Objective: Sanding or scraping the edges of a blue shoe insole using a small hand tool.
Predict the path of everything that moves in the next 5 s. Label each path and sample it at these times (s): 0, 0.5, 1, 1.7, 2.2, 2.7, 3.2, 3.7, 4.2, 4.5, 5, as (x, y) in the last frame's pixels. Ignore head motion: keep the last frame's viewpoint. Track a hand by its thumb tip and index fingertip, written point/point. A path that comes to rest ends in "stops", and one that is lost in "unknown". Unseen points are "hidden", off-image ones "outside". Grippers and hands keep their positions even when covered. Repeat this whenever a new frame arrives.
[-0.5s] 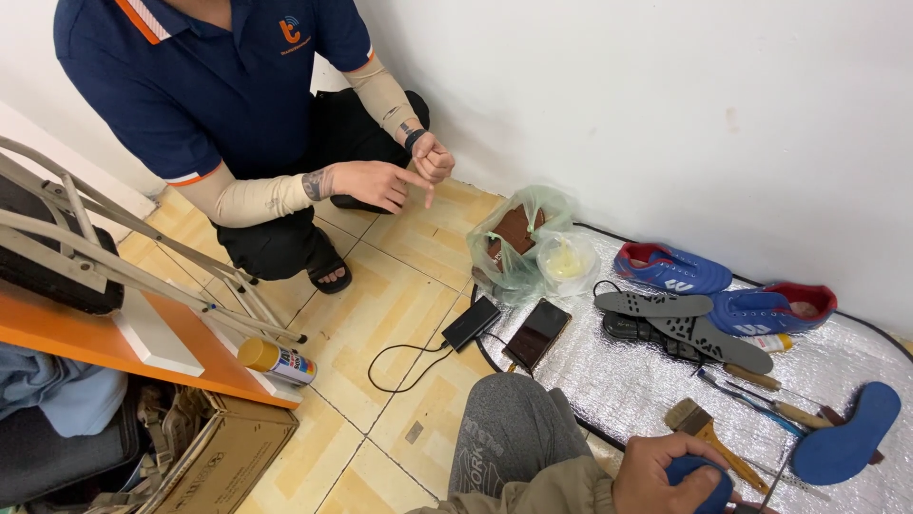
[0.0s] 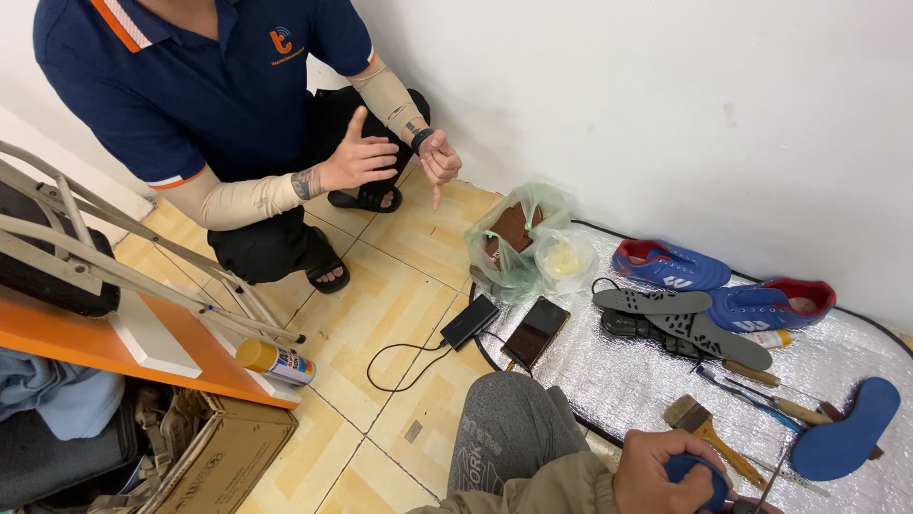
blue shoe insole: (702, 480) (698, 494) (709, 483) (671, 460) (670, 467) (673, 469) (675, 469) stops
left hand: (699, 474)/(716, 477) (704, 485)/(716, 486) (705, 449)/(738, 448) (613, 400)/(673, 382) (626, 404)/(681, 395) (629, 409)/(686, 402) (631, 411)/(690, 407) (635, 410)/(693, 407) (634, 413)/(695, 412) (638, 414)/(696, 412) (642, 420)/(698, 413)

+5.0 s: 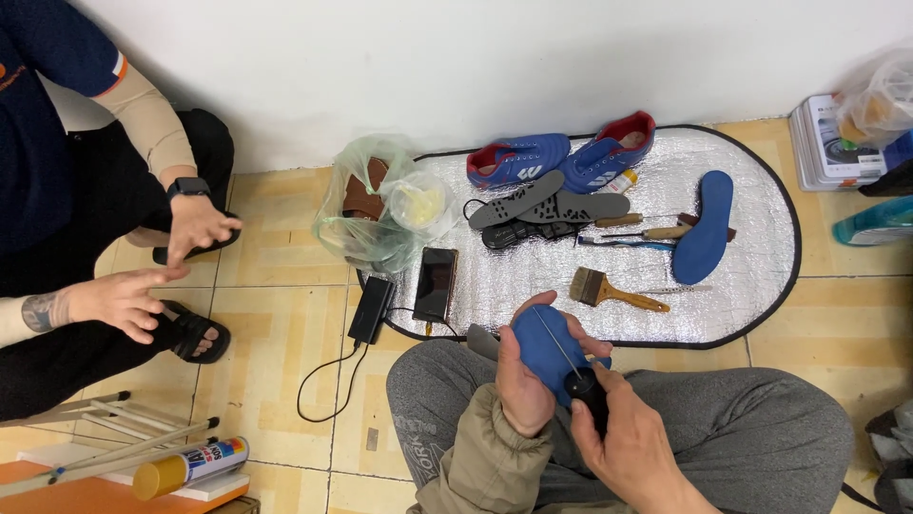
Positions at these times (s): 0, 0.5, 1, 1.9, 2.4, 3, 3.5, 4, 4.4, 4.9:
blue shoe insole: (552, 354) (552, 350) (553, 349) (554, 349) (557, 350) (562, 352) (553, 351) (523, 414) stops
black-handled tool with thin metal shaft: (582, 384) (581, 386) (576, 390) (574, 391) (573, 395) (575, 398) (645, 381) (668, 369) (670, 375) (697, 367)
left hand: (500, 331)/(547, 291) (500, 335)/(546, 290) (500, 335)/(544, 288) (499, 336)/(539, 291) (500, 338)/(540, 292) (506, 334)/(548, 290) (510, 307)/(563, 283) (519, 315)/(588, 317) (524, 320)/(589, 324) (515, 322)/(581, 321)
right hand: (580, 407)/(601, 370) (577, 410)/(602, 372) (572, 413)/(597, 375) (568, 414)/(591, 376) (568, 418)/(591, 381) (570, 422)/(592, 386) (641, 402)/(655, 360) (682, 402)/(672, 346) (683, 409)/(674, 353) (710, 399)/(708, 341)

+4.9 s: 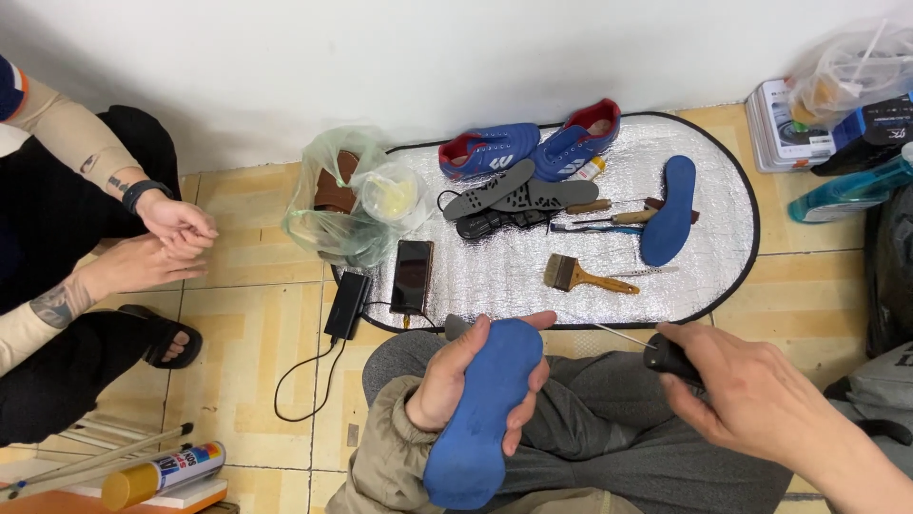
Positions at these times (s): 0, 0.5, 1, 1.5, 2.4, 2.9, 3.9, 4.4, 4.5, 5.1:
blue shoe insole: (486, 410) (490, 407) (492, 406) (497, 403) (534, 402) stops
black-handled tool with thin metal shaft: (660, 353) (635, 372) (634, 367) (631, 375) (646, 383) (650, 379) (644, 387) (643, 386) (648, 379) (640, 392)
left hand: (483, 315)/(548, 312) (483, 319)/(551, 318) (489, 317)/(549, 318) (496, 315)/(557, 316) (521, 330)/(581, 320) (521, 332)/(582, 320) (517, 332)/(577, 316) (519, 331)/(579, 317) (520, 329)/(580, 318) (526, 338)/(586, 326)
right hand: (673, 382)/(670, 327) (644, 404)/(634, 347) (643, 396)/(636, 343) (639, 404)/(631, 353) (653, 410)/(648, 357) (657, 408)/(654, 355) (650, 415)/(648, 361) (645, 413)/(643, 361) (650, 404)/(648, 352) (647, 421)/(641, 368)

